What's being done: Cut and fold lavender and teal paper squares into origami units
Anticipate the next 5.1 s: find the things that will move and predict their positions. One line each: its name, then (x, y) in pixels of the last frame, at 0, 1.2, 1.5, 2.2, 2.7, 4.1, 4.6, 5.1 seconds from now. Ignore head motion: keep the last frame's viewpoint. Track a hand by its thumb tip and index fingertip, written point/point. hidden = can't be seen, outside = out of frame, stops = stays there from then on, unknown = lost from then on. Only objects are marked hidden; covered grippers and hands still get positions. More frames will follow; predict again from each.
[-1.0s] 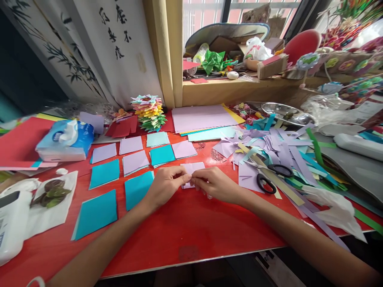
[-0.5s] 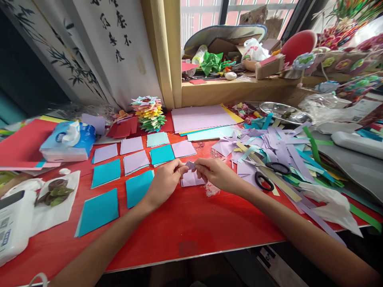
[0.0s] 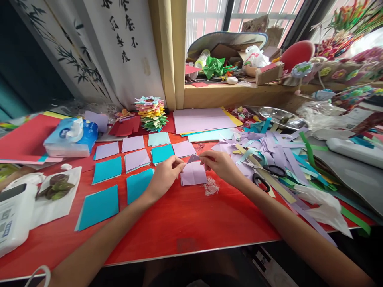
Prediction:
folded lavender origami unit: (194, 159) (202, 151) stops
lavender paper square: (194, 171) (196, 185) (195, 184) (191, 173) (193, 169) (200, 167) (197, 168) (196, 171)
stack of lavender paper squares: (193, 177) (196, 191) (194, 189) (197, 194) stops
left hand: (185, 162)/(184, 168) (195, 191)/(194, 174) (194, 188)/(192, 174) (187, 168)/(189, 167) (182, 159)/(179, 155) (190, 171)/(199, 163) (190, 163)/(189, 160) (190, 164)/(191, 165)
right hand: (203, 158)/(201, 164) (206, 150)/(211, 167) (198, 156)/(203, 172) (196, 167)/(196, 164) (195, 162)/(189, 166) (198, 164)/(192, 161) (196, 167)/(193, 166) (194, 168)/(192, 173)

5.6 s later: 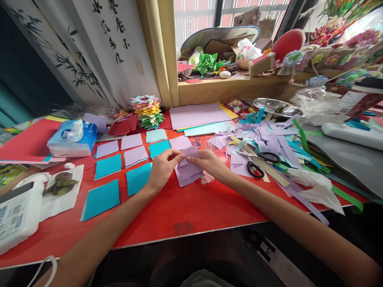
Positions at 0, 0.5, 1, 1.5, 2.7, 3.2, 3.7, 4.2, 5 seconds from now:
lavender paper square: (190, 162) (190, 162) (191, 160) (193, 157) (186, 163) (185, 165) (187, 167) (187, 174) (190, 149)
left hand: (184, 154)/(184, 156) (183, 153)/(184, 158) (186, 155)/(185, 161) (187, 157)/(185, 158) (182, 152)/(183, 156) (184, 153)/(184, 153) (187, 162)/(186, 157) (187, 159)/(184, 163) (181, 149)/(180, 155)
right hand: (186, 158)/(186, 163) (186, 161)/(185, 165) (188, 155)/(191, 162) (189, 154)/(190, 159) (187, 154)/(181, 155) (188, 156)/(184, 162) (187, 158)/(184, 164) (186, 164)/(186, 171) (187, 157)/(184, 152)

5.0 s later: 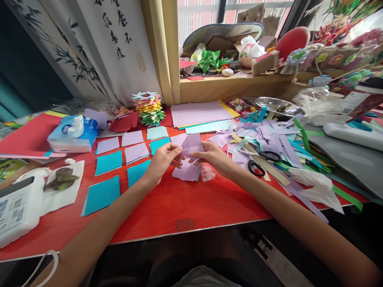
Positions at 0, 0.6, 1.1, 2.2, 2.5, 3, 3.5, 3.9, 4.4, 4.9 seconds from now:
lavender paper square: (191, 146) (191, 151) (191, 153) (190, 154) (189, 154) (190, 158) (189, 161) (191, 159) stops
left hand: (183, 146)/(182, 152) (189, 152)/(188, 154) (189, 152)/(187, 155) (184, 147)/(184, 154) (184, 148)/(184, 155) (184, 146)/(184, 152) (185, 149)/(187, 154) stops
right hand: (189, 154)/(186, 149) (193, 147)/(184, 147) (197, 147)/(187, 140) (196, 148)/(186, 142) (197, 149)/(186, 144) (198, 151)/(186, 149) (189, 153)/(184, 156) (191, 149)/(185, 154) (191, 152)/(182, 148) (191, 150)/(184, 147)

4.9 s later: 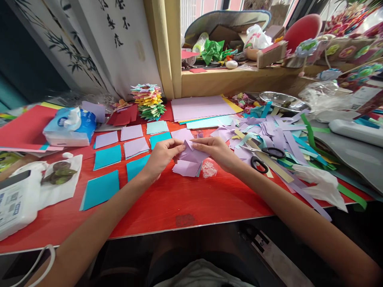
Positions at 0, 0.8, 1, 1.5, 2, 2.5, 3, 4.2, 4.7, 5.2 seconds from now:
lavender paper square: (192, 152) (193, 156) (193, 158) (192, 144) (190, 138) (189, 144) (189, 146) (192, 155) (189, 144) (190, 145)
right hand: (192, 145)/(185, 142) (192, 147)/(186, 150) (191, 149)/(190, 155) (194, 140)/(190, 146) (194, 140)/(191, 149) (189, 150)/(192, 156) (194, 142)/(190, 146) (195, 144)/(189, 139) (191, 147)/(190, 150) (195, 139)/(189, 147)

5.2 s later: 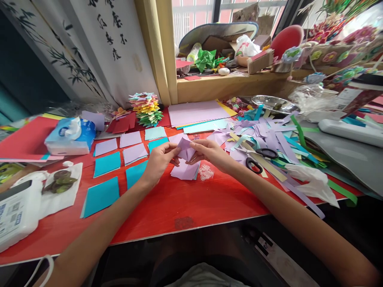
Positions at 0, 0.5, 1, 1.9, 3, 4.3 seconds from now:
lavender paper square: (186, 149) (186, 150) (186, 149) (182, 147) (185, 159) (185, 152)
left hand: (183, 147)/(184, 148) (182, 148)/(180, 147) (184, 150)/(181, 144) (176, 144)/(178, 138) (185, 152)/(187, 154) (183, 152)/(182, 151)

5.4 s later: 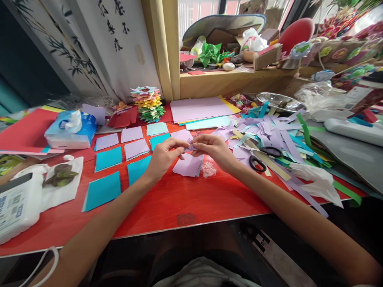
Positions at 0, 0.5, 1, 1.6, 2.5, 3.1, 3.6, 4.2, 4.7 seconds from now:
left hand: (185, 148)/(190, 146) (190, 147)/(190, 147) (189, 148)/(189, 145) (189, 149)/(190, 147) (189, 147)/(188, 150) (190, 150)/(186, 148) (189, 146)/(187, 151) (190, 154)/(196, 142) (188, 149)/(190, 144)
right hand: (194, 144)/(193, 144) (194, 146)/(192, 145) (194, 145)/(191, 144) (194, 146)/(192, 145) (193, 148)/(192, 140) (189, 148)/(192, 153) (188, 151)/(187, 153) (190, 148)/(187, 153) (192, 144)/(187, 147)

